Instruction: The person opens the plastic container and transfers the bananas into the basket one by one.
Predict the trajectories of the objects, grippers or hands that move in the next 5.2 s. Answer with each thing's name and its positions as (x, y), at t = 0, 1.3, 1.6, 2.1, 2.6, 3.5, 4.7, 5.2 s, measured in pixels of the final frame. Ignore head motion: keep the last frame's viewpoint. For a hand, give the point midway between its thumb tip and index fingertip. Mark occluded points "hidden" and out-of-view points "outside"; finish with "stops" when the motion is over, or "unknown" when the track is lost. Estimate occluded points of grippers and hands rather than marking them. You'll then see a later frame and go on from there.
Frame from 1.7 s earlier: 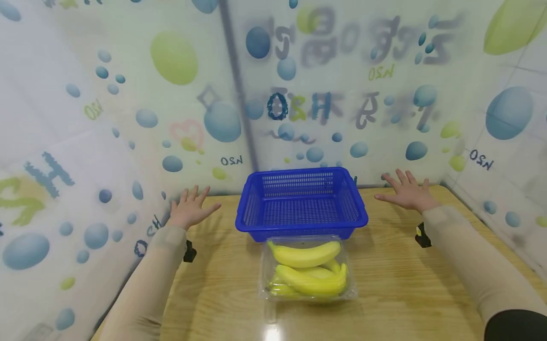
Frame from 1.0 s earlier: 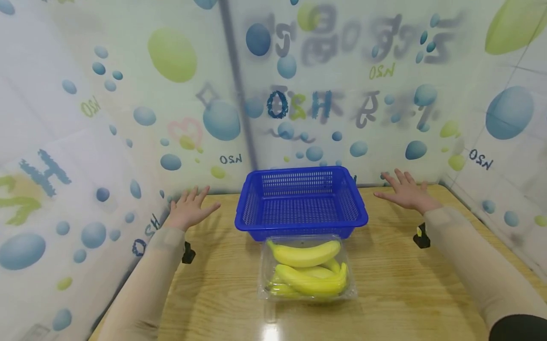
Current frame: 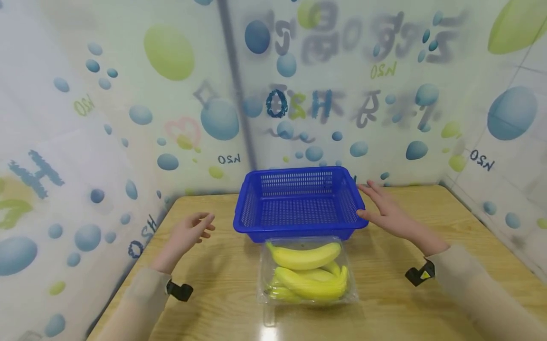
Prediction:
left hand: (208, 215) (254, 253) (257, 256) (256, 258) (257, 260) stops
right hand: (354, 200) (290, 272) (285, 274) (276, 282) (275, 282) stops

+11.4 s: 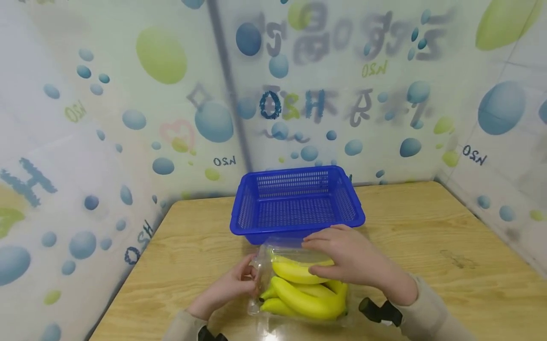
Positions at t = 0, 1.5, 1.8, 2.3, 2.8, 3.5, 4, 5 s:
clear plastic clamshell container: (301, 283) (298, 290) (299, 294) (299, 296) (300, 298) (300, 295) (297, 295) (297, 289)
left hand: (255, 272) (253, 276) (253, 278) (248, 278) (252, 270) (253, 255) (250, 252) (252, 243)
right hand: (301, 259) (310, 227) (318, 222) (338, 224) (358, 241) (376, 273) (374, 289) (370, 279)

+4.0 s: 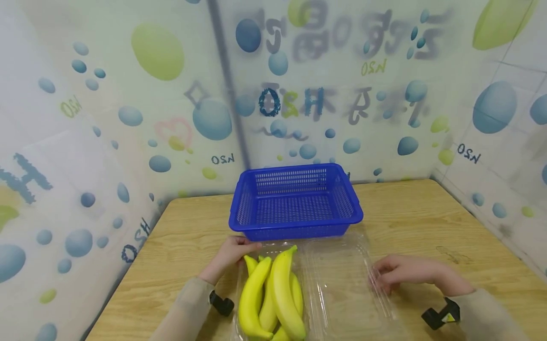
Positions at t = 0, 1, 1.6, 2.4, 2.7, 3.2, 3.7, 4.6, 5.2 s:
left hand: (250, 250) (252, 240) (240, 246) (237, 264) stops
right hand: (373, 285) (368, 275) (369, 276) (369, 277) (365, 272) (339, 259) (300, 266) (278, 281) (275, 281)

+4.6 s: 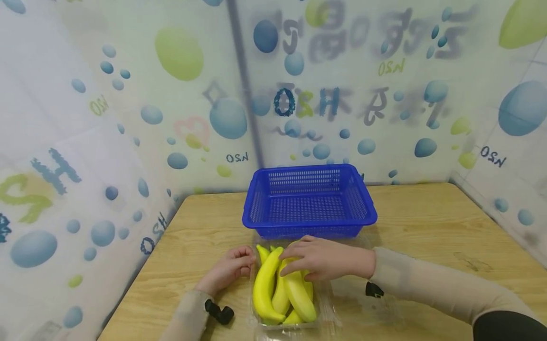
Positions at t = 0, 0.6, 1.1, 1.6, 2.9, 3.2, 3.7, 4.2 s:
yellow banana: (295, 282) (295, 283) (295, 283) (295, 283) (294, 278) (294, 278) (293, 276) (294, 263)
right hand: (289, 278) (287, 279) (288, 279) (288, 281) (287, 274) (286, 274) (285, 272) (287, 257)

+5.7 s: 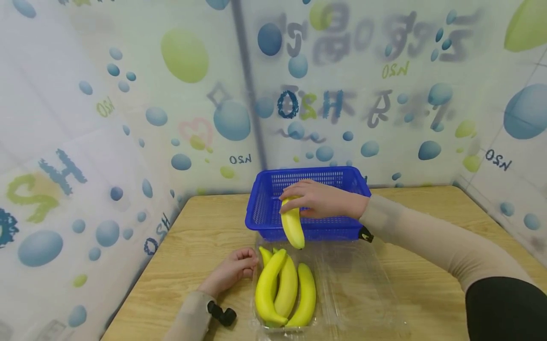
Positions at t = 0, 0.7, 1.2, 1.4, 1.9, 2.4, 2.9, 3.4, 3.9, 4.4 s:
yellow banana: (291, 219) (290, 210) (284, 203) (284, 199) (282, 197) (279, 199) (278, 203) (278, 209) (278, 213) (278, 216)
right hand: (286, 215) (286, 206) (279, 200) (279, 195) (278, 191) (275, 196) (273, 200) (273, 206) (273, 210) (273, 214)

